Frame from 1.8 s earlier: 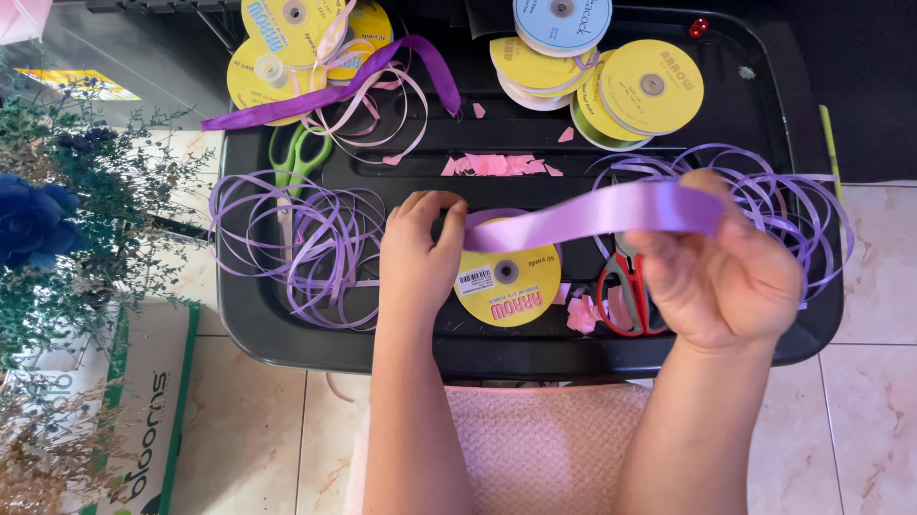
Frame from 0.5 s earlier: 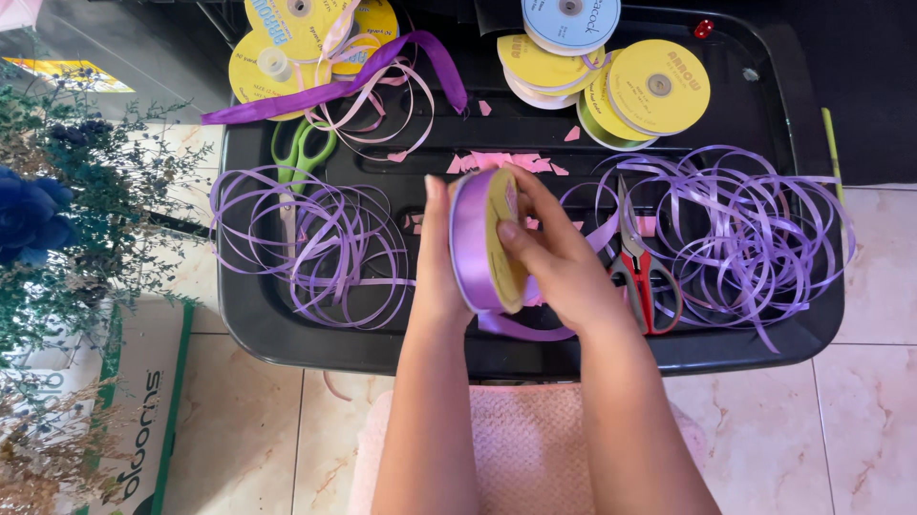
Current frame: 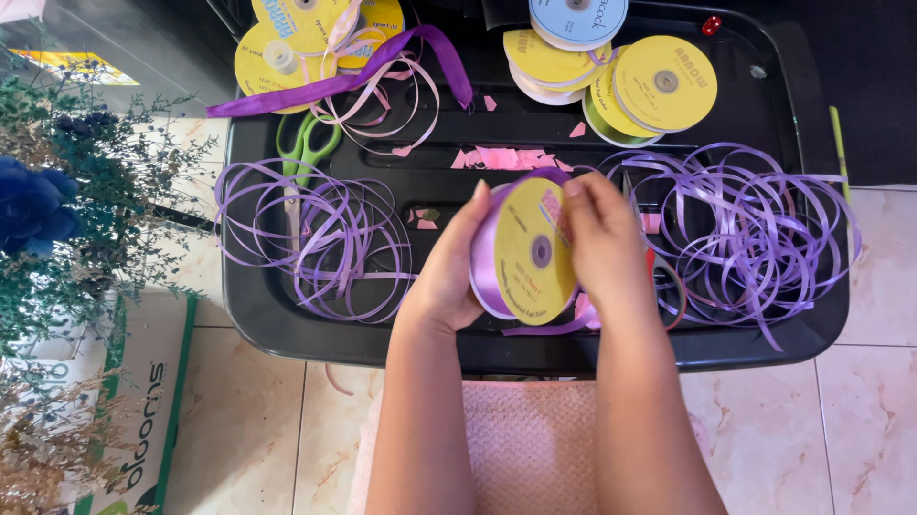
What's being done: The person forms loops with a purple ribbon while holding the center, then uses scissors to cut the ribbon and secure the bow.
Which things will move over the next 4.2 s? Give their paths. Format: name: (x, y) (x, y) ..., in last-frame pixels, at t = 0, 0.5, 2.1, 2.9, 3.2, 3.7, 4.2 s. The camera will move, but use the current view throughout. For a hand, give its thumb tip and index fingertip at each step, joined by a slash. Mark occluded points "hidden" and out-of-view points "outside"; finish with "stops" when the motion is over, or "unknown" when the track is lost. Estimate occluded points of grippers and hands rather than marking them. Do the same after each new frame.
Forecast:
yellow spool of lavender ribbon: (527, 250) (431, 213) (286, 217) (419, 221) (369, 196) (469, 258) (471, 249)
wide lavender satin ribbon: (552, 326) (672, 226) (616, 220) (590, 203) (641, 224) (621, 190) (618, 196)
left hand: (493, 180)/(540, 195) (362, 177)/(417, 161) (209, 250)/(235, 184) (387, 190)/(408, 153) (286, 198)/(330, 151) (427, 225)/(491, 198) (431, 234)/(492, 174)
right hand: (573, 186)/(560, 201) (877, 204)/(862, 219) outside (759, 189)/(779, 179) (718, 180)/(707, 177) (548, 197)/(519, 197) (522, 249)/(509, 194)

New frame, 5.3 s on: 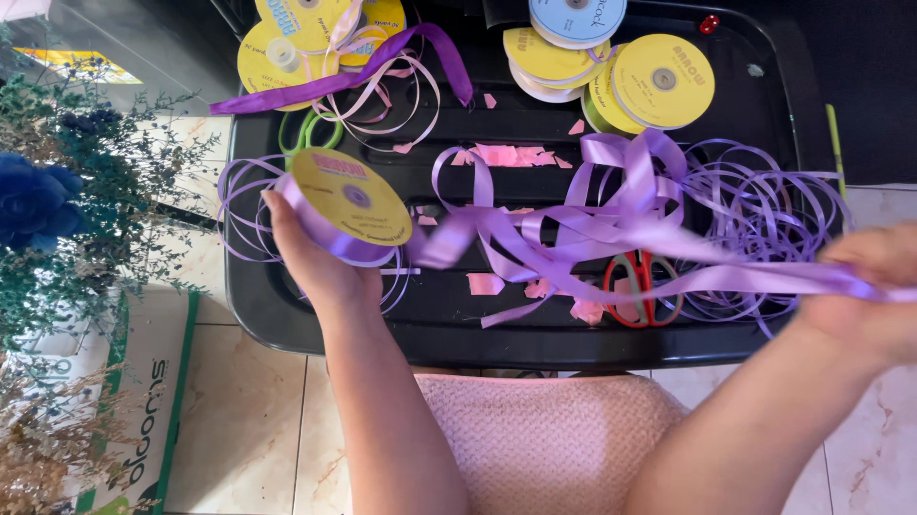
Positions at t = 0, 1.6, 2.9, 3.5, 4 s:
yellow spool of lavender ribbon: (345, 205) (311, 209) (476, 255) (425, 220) (303, 206)
wide lavender satin ribbon: (619, 229) (607, 231) (582, 224) (579, 232) (589, 242)
left hand: (272, 199)/(314, 156) (239, 222)/(278, 167) (472, 263)/(495, 194) (383, 189)/(418, 142) (221, 232)/(248, 179)
right hand: outside/(916, 255) outside/(887, 228) (525, 242)/(518, 202) (709, 197)/(712, 168) (887, 265)/(870, 195)

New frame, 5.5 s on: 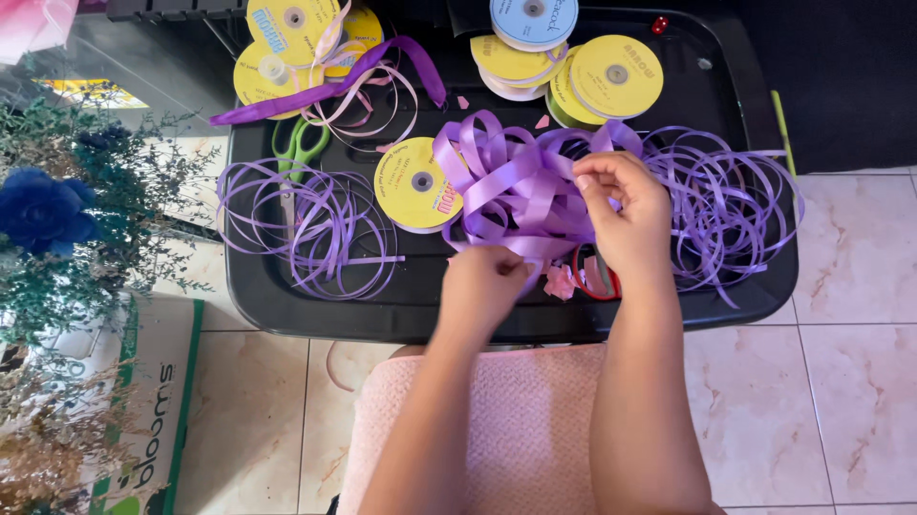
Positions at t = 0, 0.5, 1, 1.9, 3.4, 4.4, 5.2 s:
wide lavender satin ribbon: (523, 189) (517, 192) (504, 208) (542, 209) (548, 204) (530, 207) (527, 208)
left hand: (525, 271)/(521, 270) (112, 156)/(110, 97) unknown
right hand: (582, 178)/(576, 171) (516, 260)/(562, 149) (460, 166)/(461, 190) (561, 131)/(514, 133) (587, 205)/(587, 225) (557, 221)/(557, 232) (599, 243)/(571, 228)

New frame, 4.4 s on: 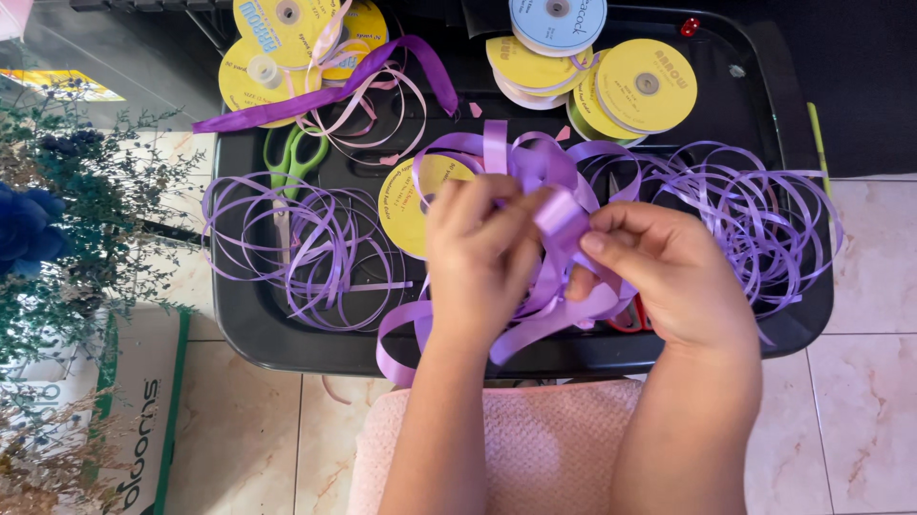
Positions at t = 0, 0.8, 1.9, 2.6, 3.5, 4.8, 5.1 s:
wide lavender satin ribbon: (552, 222) (548, 223) (526, 205) (549, 214) (547, 205) (546, 222) (590, 278)
left hand: (526, 211)/(552, 187) (464, 191)/(476, 186) (515, 200)/(519, 223) (523, 269)/(522, 264) (535, 198)/(536, 204) (537, 246)/(536, 259) (587, 347)/(577, 338)
right hand: (584, 239)/(582, 251) (640, 275)/(602, 251) (557, 182)/(571, 173) (576, 198)/(582, 196) (542, 219)/(563, 184) (560, 225)/(543, 215) (583, 203)/(584, 201)

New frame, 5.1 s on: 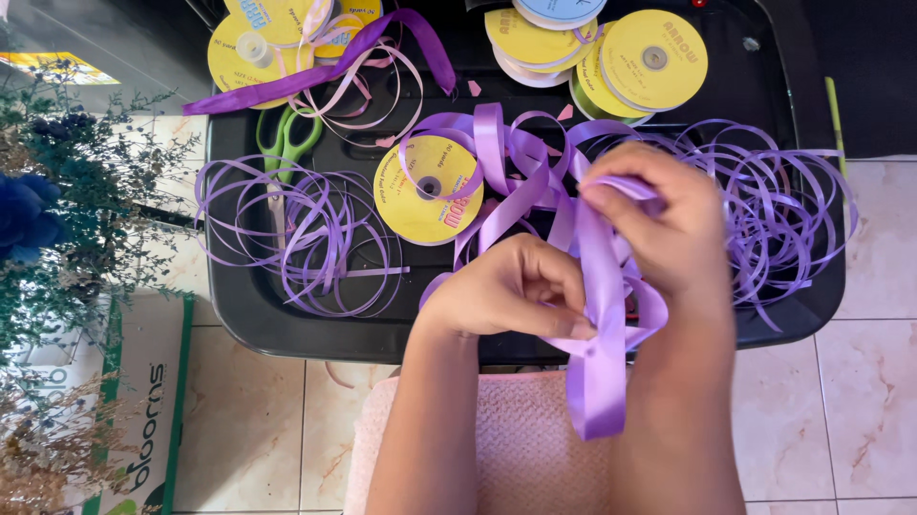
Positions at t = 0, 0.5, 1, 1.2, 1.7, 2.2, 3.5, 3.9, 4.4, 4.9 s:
wide lavender satin ribbon: (590, 265) (549, 198) (535, 228) (541, 211) (538, 202) (549, 202) (541, 201) (545, 205) (551, 216) (558, 202)
left hand: (586, 337)/(575, 328) (536, 195)/(538, 203) (560, 195)/(559, 203) (535, 198)/(541, 201) (542, 206)/(540, 220) (540, 205)/(539, 216) (535, 202)/(537, 210) (534, 215)/(544, 214) (536, 233)/(526, 241) (543, 191)/(543, 211)
right hand: (584, 186)/(586, 185) (574, 202)/(591, 170) (578, 261)/(559, 259) (597, 216)/(602, 223) (564, 197)/(595, 207) (569, 214)/(575, 189) (551, 214)/(566, 209) (552, 230)/(590, 165) (556, 238)/(587, 147) (576, 203)/(641, 88)

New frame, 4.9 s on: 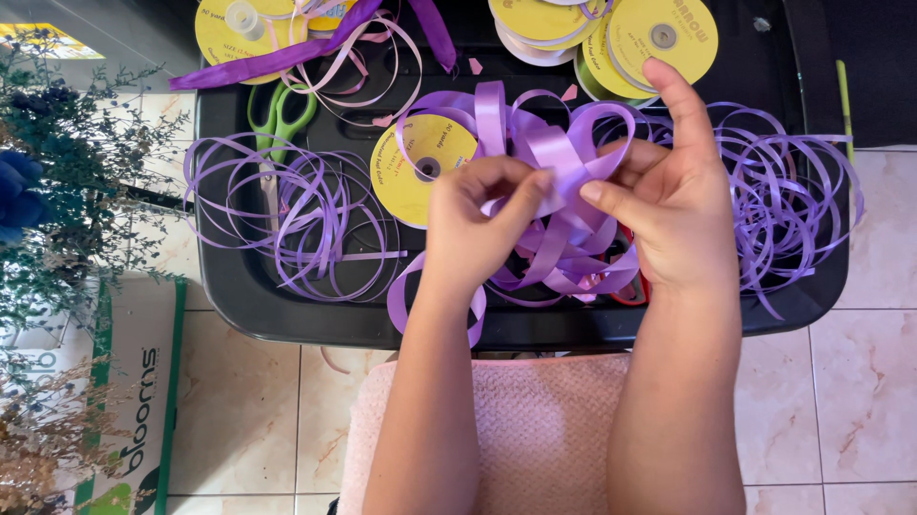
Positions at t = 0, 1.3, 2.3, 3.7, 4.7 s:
wide lavender satin ribbon: (563, 186) (546, 175) (546, 168) (546, 186) (548, 163)
left hand: (548, 174)/(548, 196) (529, 176)/(542, 177) (552, 175)/(539, 181) (460, 184)/(459, 190) (531, 181)/(518, 185)
right hand: (582, 187)/(653, 66) (559, 175)/(644, 73) (558, 182)/(610, 89) (705, 165)/(724, 122) (557, 162)/(611, 143)

